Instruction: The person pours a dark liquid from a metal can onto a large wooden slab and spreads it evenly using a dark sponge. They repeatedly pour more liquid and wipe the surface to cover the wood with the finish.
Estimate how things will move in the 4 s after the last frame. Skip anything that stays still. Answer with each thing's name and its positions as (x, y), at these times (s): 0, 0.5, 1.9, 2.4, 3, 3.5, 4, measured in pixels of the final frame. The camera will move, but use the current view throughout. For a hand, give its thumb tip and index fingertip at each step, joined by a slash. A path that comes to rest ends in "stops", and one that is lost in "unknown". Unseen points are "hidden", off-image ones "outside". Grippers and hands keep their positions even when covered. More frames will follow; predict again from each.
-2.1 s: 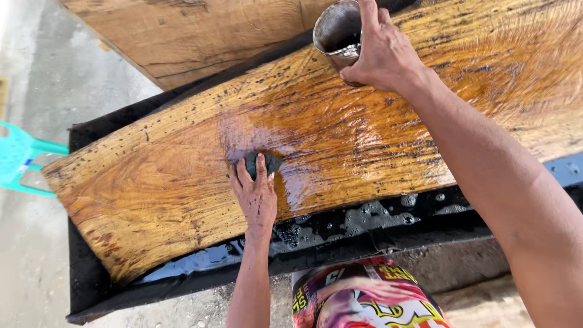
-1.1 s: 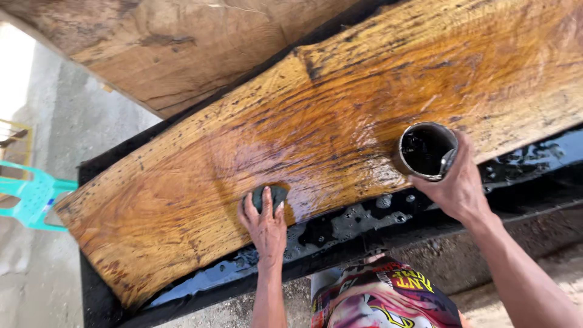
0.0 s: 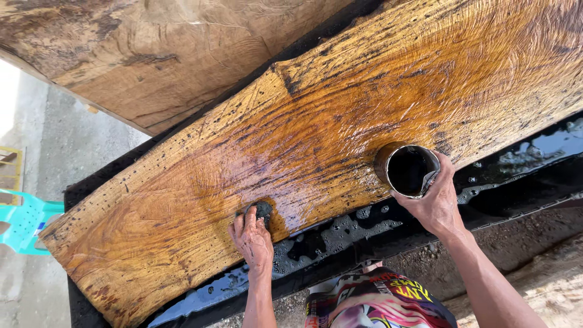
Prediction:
metal can: (407, 169) (407, 166) (318, 159) (253, 121) (234, 83) (287, 90) (304, 82)
dark sponge: (257, 214) (257, 217) (296, 177) (255, 160) (221, 147) (230, 116) (234, 102)
left hand: (259, 220)/(254, 208) (274, 227)/(246, 209) (315, 192)/(302, 166) (272, 169)/(255, 144) (240, 155)/(218, 133) (246, 115)/(234, 94) (248, 102)/(238, 78)
right hand: (395, 195)/(440, 152) (395, 192)/(439, 146) (336, 185)/(312, 130) (273, 141)/(236, 99) (251, 87)/(211, 70) (302, 119)/(287, 58) (310, 114)/(318, 50)

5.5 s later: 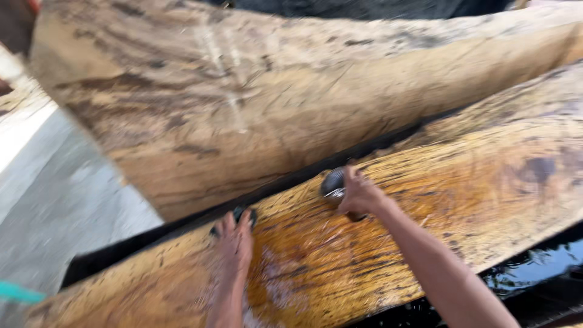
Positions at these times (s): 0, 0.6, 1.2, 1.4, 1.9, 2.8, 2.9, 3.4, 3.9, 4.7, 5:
metal can: (341, 191) (342, 190) (432, 262) (499, 301) (503, 301) hidden hidden hidden (490, 301) (393, 215) (376, 191)
dark sponge: (235, 220) (210, 227) (210, 233) (207, 234) (204, 236) (204, 238) (204, 238) (205, 235) (207, 235) (211, 233) (214, 232)
left hand: (249, 223)/(249, 205) (230, 226)/(222, 207) (226, 235)/(218, 222) (226, 239)/(216, 223) (223, 238)/(213, 220) (226, 237)/(214, 219) (225, 238)/(213, 220) (228, 239)/(215, 219) (229, 236)/(216, 217) (233, 234)/(222, 215) (236, 235)/(225, 217)
right hand: (341, 211)/(349, 173) (341, 213)/(351, 173) (431, 299)/(447, 242) outside/(514, 274) (527, 311)/(498, 275) (462, 276)/(450, 263) (461, 278)/(449, 264) (483, 300)/(450, 270) outside/(481, 274) (395, 239)/(405, 188) (372, 204)/(383, 161)

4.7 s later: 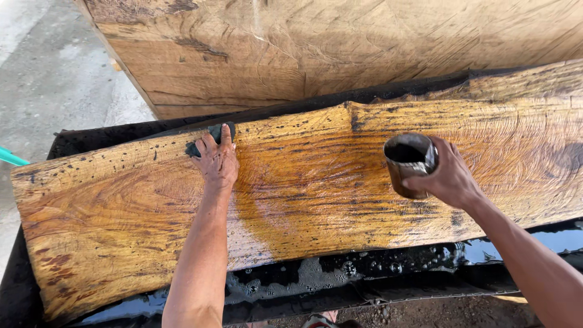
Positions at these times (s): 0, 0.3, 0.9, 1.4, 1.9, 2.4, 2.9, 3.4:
metal can: (410, 164) (400, 134) (390, 131) (359, 117) (324, 114) (275, 116) (238, 128) (229, 131)
left hand: (235, 145)/(226, 123) (238, 148)/(229, 126) (240, 147)/(232, 127) (240, 146)/(233, 126) (235, 146)/(232, 125) (234, 146)/(234, 124) (240, 149)/(240, 147) (236, 140)/(234, 128)
right hand: (405, 187)/(433, 139) (392, 147)/(419, 103) (384, 146)/(404, 96) (355, 134)/(368, 83) (325, 132)/(327, 80) (279, 136)/(272, 86) (249, 151)/(230, 99) (248, 153)/(215, 107)

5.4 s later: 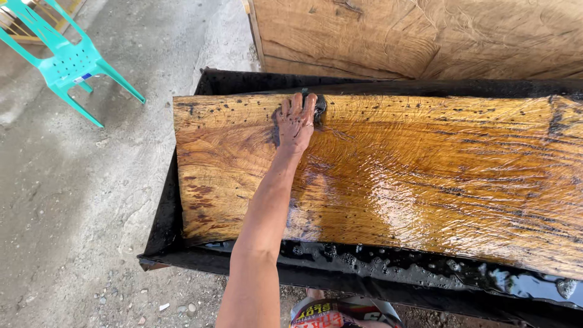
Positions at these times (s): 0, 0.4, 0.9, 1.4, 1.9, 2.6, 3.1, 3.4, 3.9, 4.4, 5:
metal can: hidden (503, 245) (368, 101) (376, 108) (412, 117) (400, 110) (401, 109) (401, 109) (402, 110) (408, 113) (410, 114)
dark sponge: (308, 108) (307, 103) (312, 109) (321, 107) (336, 124) (324, 144) (327, 143) (330, 141) (328, 115) (319, 129) (264, 110)
left hand: (310, 111)/(315, 88) (316, 111)/(316, 91) (311, 119)/(327, 100) (317, 117)/(329, 101) (335, 137)/(348, 122) (324, 148)/(337, 141) (331, 143)/(339, 133) (329, 142)/(341, 134) (326, 127)/(338, 118) (318, 137)/(325, 120) (271, 124)/(274, 107)
right hand: (510, 300)/(564, 281) (478, 257)/(530, 220) (358, 127)/(393, 77) (367, 136)/(408, 88) (397, 144)/(445, 102) (391, 137)/(433, 93) (393, 137)/(435, 91) (391, 137)/(434, 89) (392, 137)/(435, 90) (396, 139)/(445, 95) (398, 140)/(447, 94)

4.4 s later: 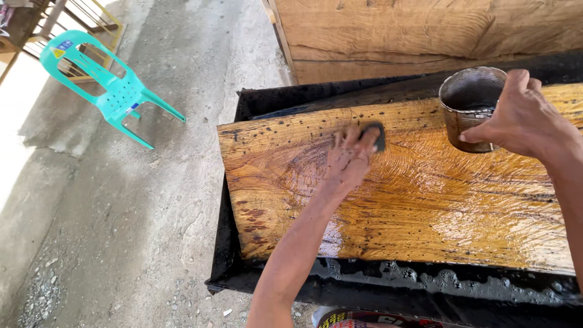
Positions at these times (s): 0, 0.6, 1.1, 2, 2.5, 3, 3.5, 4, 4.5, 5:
metal can: (475, 108) (476, 108) (475, 106) (479, 107) (484, 106) (487, 107) (479, 106) (477, 106) (477, 105) (472, 109)
dark sponge: (369, 138) (307, 126) (303, 144) (274, 126) (275, 128) (234, 132) (228, 139) (240, 156) (242, 179) (245, 207)
left hand: (368, 146)/(374, 128) (315, 138)/(318, 120) (297, 153)/(303, 133) (281, 145)/(268, 108) (272, 130)/(265, 117) (241, 127)/(225, 127) (239, 142)/(216, 135) (239, 152)/(229, 154) (248, 176)/(228, 176) (250, 209)/(236, 207)
right hand: (463, 141)/(522, 82) (463, 140)/(523, 79) (465, 138)/(523, 77) (466, 136)/(523, 83) (463, 132)/(498, 75) (465, 135)/(476, 92) (457, 131)/(476, 85) (446, 139)/(444, 103) (444, 140)/(456, 109) (440, 135)/(447, 103)

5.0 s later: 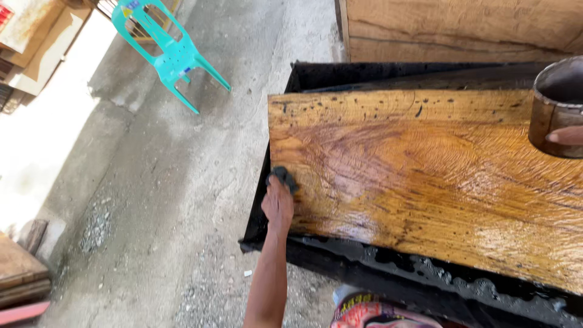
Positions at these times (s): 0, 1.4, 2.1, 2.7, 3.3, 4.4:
metal can: (562, 108) (560, 106) (572, 106) (576, 105) (574, 103) (581, 103)
dark sponge: (282, 179) hidden (310, 126) (308, 110) (355, 97) (423, 99)
left hand: (288, 183)/(274, 178) (365, 262)/(366, 259) (311, 133)/(306, 112) (318, 111)/(306, 99) (361, 109)/(356, 88) (419, 109)/(432, 85)
right hand: (513, 134)/(529, 98) (519, 139)/(534, 93) (533, 135)/(536, 98) (527, 133)/(545, 92) (523, 134)/(533, 93) (553, 135)/outside

